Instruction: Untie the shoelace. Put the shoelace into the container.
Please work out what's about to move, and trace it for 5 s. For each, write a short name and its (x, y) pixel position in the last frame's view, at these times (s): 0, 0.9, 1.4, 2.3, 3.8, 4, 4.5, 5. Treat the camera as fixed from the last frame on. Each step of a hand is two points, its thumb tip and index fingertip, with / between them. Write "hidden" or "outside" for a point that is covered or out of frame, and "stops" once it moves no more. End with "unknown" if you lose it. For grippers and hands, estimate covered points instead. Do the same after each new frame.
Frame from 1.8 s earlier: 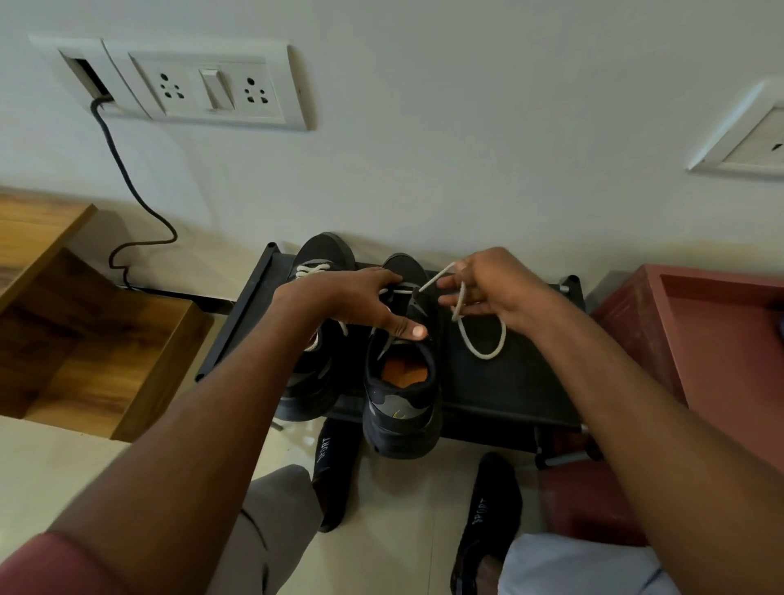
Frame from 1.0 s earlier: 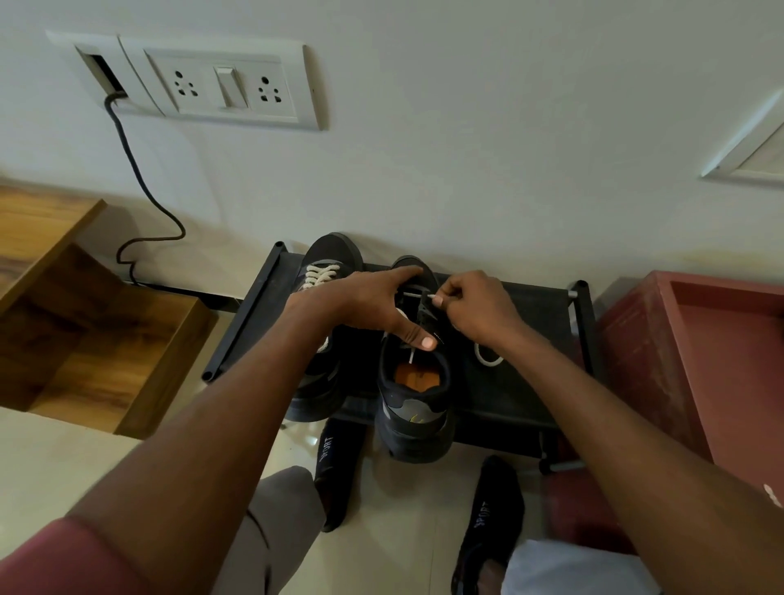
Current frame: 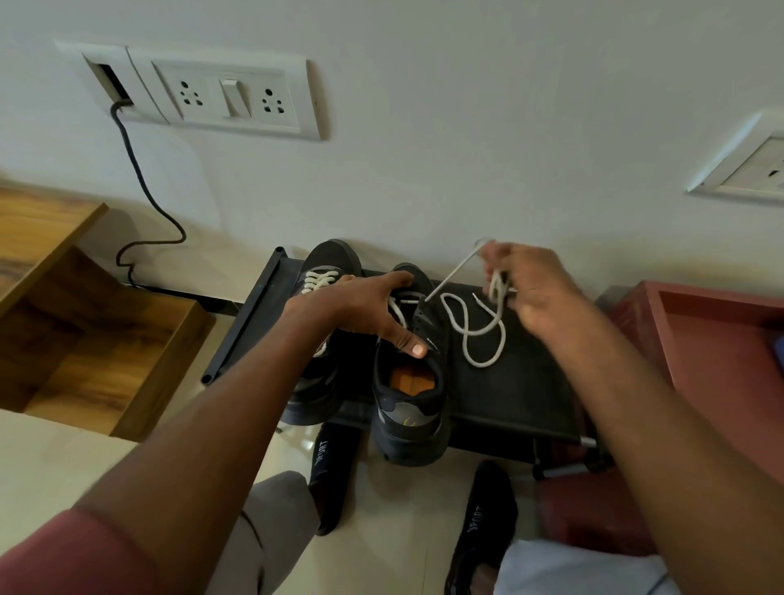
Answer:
white shoelace: (475, 309) (468, 318) (486, 331) (530, 359) (485, 337) stops
white shoelace: (318, 282) (318, 282) (318, 282) (318, 282) (332, 294) (334, 297) (344, 296) (327, 292)
left hand: (424, 352)/(411, 276) (428, 351)/(417, 281) (436, 342)/(423, 283) (349, 293)/(315, 271) (280, 228)/(280, 237) (233, 245)/(237, 257) (328, 318)/(332, 296) (310, 312)/(302, 307)
right hand: (482, 257)/(476, 256) (470, 285)/(462, 283) (487, 312)/(495, 308) (455, 289)/(473, 293) (365, 317)/(356, 295) (358, 289)/(357, 282) (376, 291)/(381, 265) (324, 311)/(326, 300)

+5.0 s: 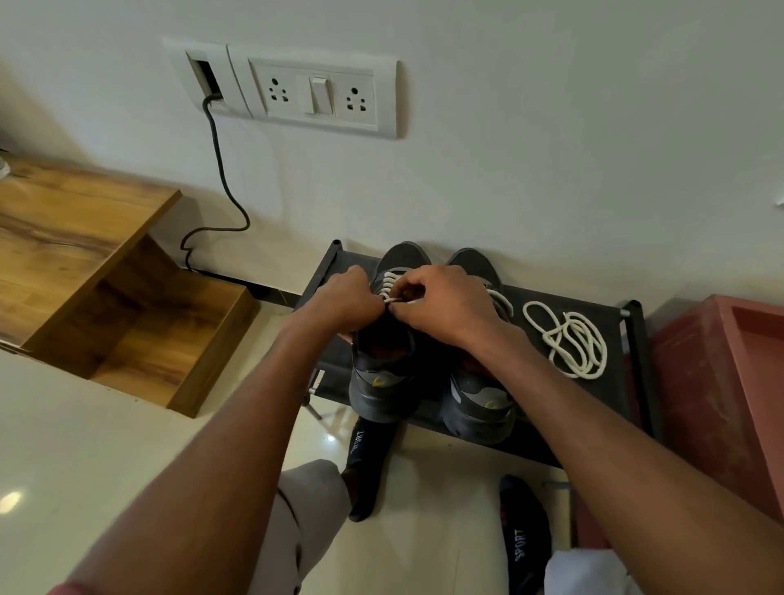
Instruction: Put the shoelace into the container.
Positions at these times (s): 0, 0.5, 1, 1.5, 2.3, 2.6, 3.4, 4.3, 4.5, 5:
white shoelace: (393, 286) (392, 287) (396, 287) (398, 286) (403, 286) (424, 287) (401, 285) (413, 282) (416, 283) (400, 283)
left hand: (374, 304)/(364, 299) (376, 319)/(369, 292) (383, 321)/(376, 288) (385, 323)/(377, 280) (383, 319)/(377, 285) (382, 318)/(381, 283) (377, 311)/(386, 300) (411, 265)/(397, 271) (416, 294)/(401, 286) (395, 246)/(377, 262)
right hand: (392, 304)/(392, 294) (401, 293)/(407, 293) (394, 302)/(393, 296) (401, 292)/(404, 284) (418, 280)/(420, 282) (487, 251)/(485, 255) (400, 326)/(401, 284) (406, 329)/(415, 277) (404, 332)/(413, 277) (408, 332)/(419, 285)

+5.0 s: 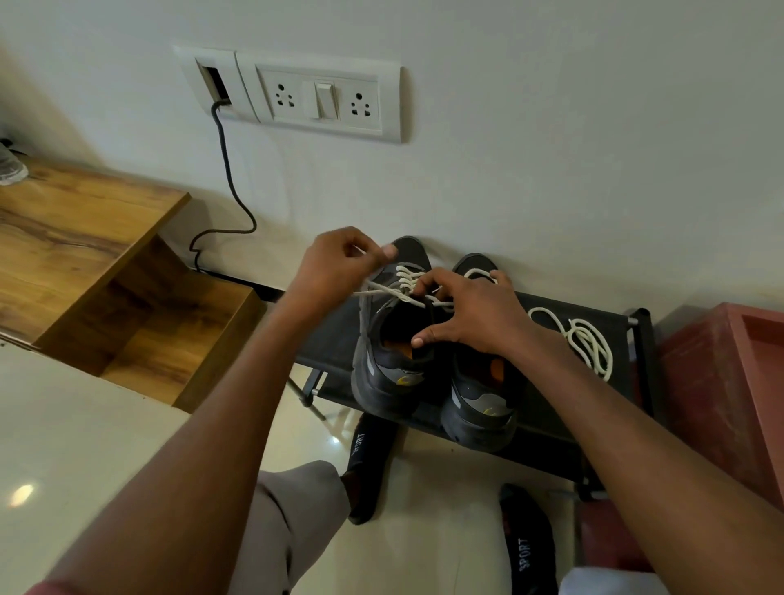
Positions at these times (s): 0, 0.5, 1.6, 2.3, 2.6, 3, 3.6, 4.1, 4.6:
left hand: (395, 248)/(378, 264) (356, 197)/(345, 209) (375, 322)/(376, 281) (386, 320)/(384, 291) (379, 315)/(375, 294) (382, 317)/(375, 296) (384, 320)/(378, 295) (386, 316)/(377, 288) (387, 317)/(378, 287)
right hand: (407, 335)/(420, 288) (409, 339)/(423, 289) (396, 289)/(397, 290) (425, 289)/(419, 289) (407, 280)/(406, 281) (418, 278)/(415, 287) (432, 264)/(426, 266) (442, 263)/(434, 267) (424, 286)/(417, 286)

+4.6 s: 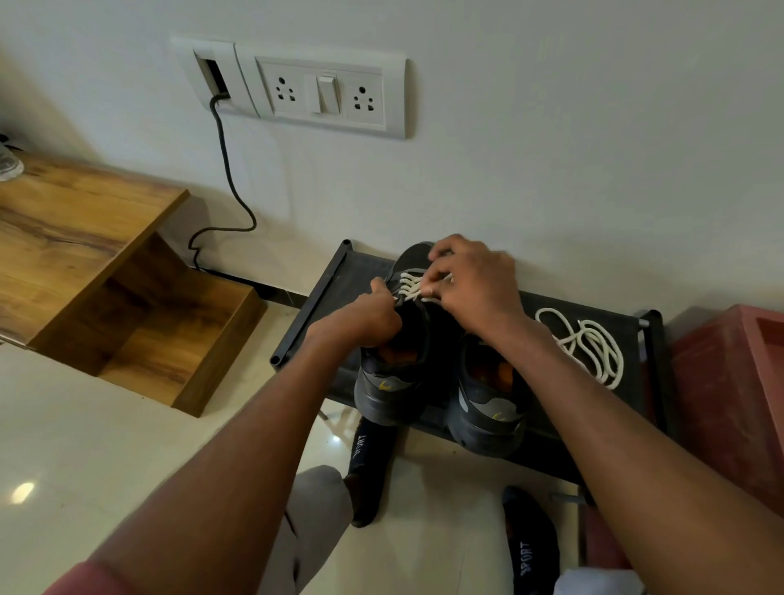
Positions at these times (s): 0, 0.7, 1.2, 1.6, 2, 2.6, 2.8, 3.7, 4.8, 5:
white shoelace: (412, 286) (441, 285) (427, 283) (415, 284) (422, 284) (416, 285) (422, 285) (420, 285) (385, 277) (387, 293)
left hand: (389, 318)/(380, 287) (397, 306)/(415, 289) (391, 300)/(406, 295) (402, 297)/(400, 290) (416, 300)/(405, 295) (411, 259)/(398, 271) (411, 289)/(399, 289) (404, 283)/(395, 289) (298, 196)/(315, 206) (324, 280)/(318, 278)
right hand: (427, 286)/(421, 286) (468, 294)/(451, 268) (402, 336)/(408, 285) (406, 339)/(419, 289) (407, 335)/(413, 271) (408, 335)/(414, 279) (409, 334)/(415, 279) (404, 334)/(415, 276) (413, 339)/(424, 289) (404, 324)/(414, 287)

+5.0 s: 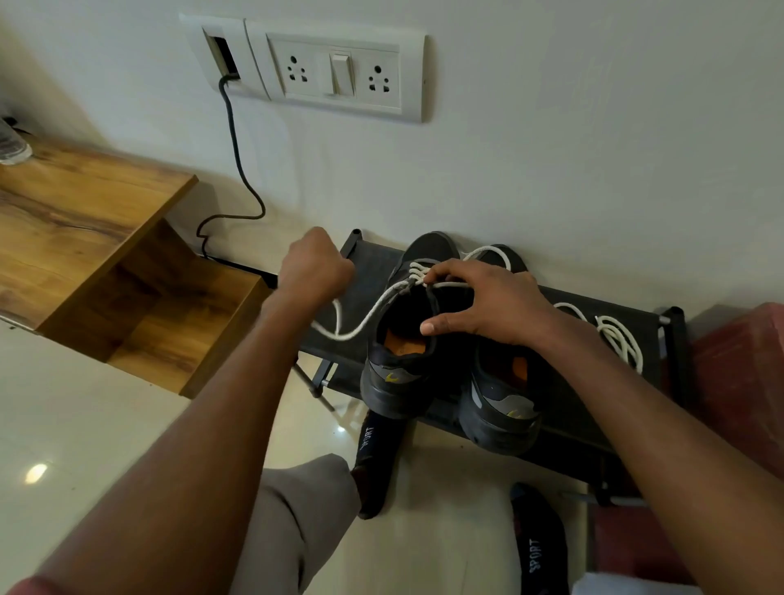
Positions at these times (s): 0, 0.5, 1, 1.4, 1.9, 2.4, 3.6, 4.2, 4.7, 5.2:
white shoelace: (399, 285) (410, 277) (425, 276) (420, 273) (423, 275) (422, 276) (426, 275) (464, 268) (456, 278) (439, 277)
left hand: (336, 271)/(330, 268) (402, 313)/(397, 275) (395, 309)/(393, 274) (398, 310)/(392, 279) (397, 310)/(390, 283) (399, 310)/(392, 282) (400, 309)/(391, 277) (402, 310)/(395, 275) (403, 297)/(431, 282) (400, 293)/(422, 278)
right hand: (419, 317)/(429, 279) (422, 281)/(421, 282) (460, 255)/(454, 268) (432, 261)/(431, 269) (451, 252)/(445, 255) (434, 272)/(432, 275) (437, 284)/(430, 275) (525, 222)/(517, 223) (461, 291)/(474, 276) (419, 326)/(424, 274)

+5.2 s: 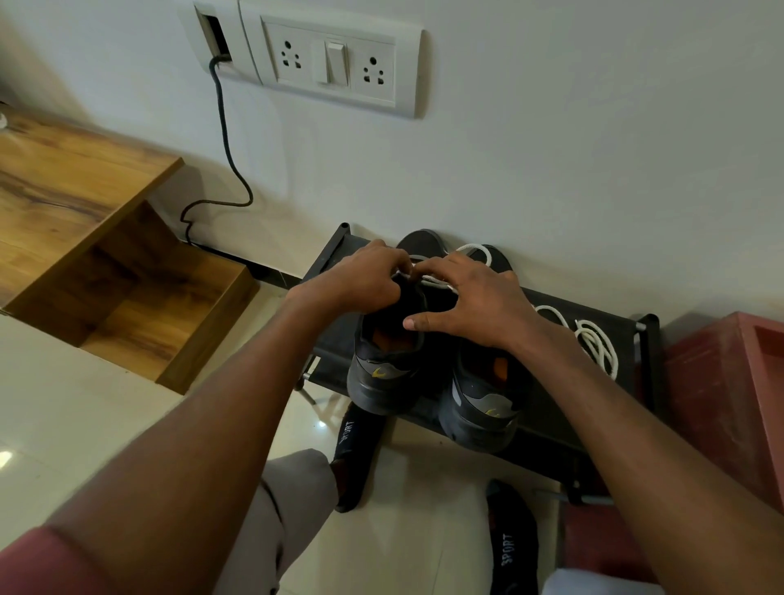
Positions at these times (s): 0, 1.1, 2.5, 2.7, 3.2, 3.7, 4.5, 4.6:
white shoelace: (425, 272) (425, 274) (410, 270) (418, 267) (413, 263) (422, 269) (393, 272) (393, 273)
left hand: (386, 287)/(408, 273) (417, 270)/(401, 276) (411, 239)/(404, 226) (419, 275)/(403, 272) (390, 202)/(389, 238) (419, 267)/(399, 270) (345, 246)/(336, 254) (360, 249)/(344, 244)
right hand: (403, 320)/(410, 269) (405, 324)/(418, 274) (406, 320)/(424, 274) (405, 320)/(422, 277) (409, 320)/(424, 275) (407, 320)/(427, 278) (407, 276)/(426, 275) (410, 259)/(424, 264)

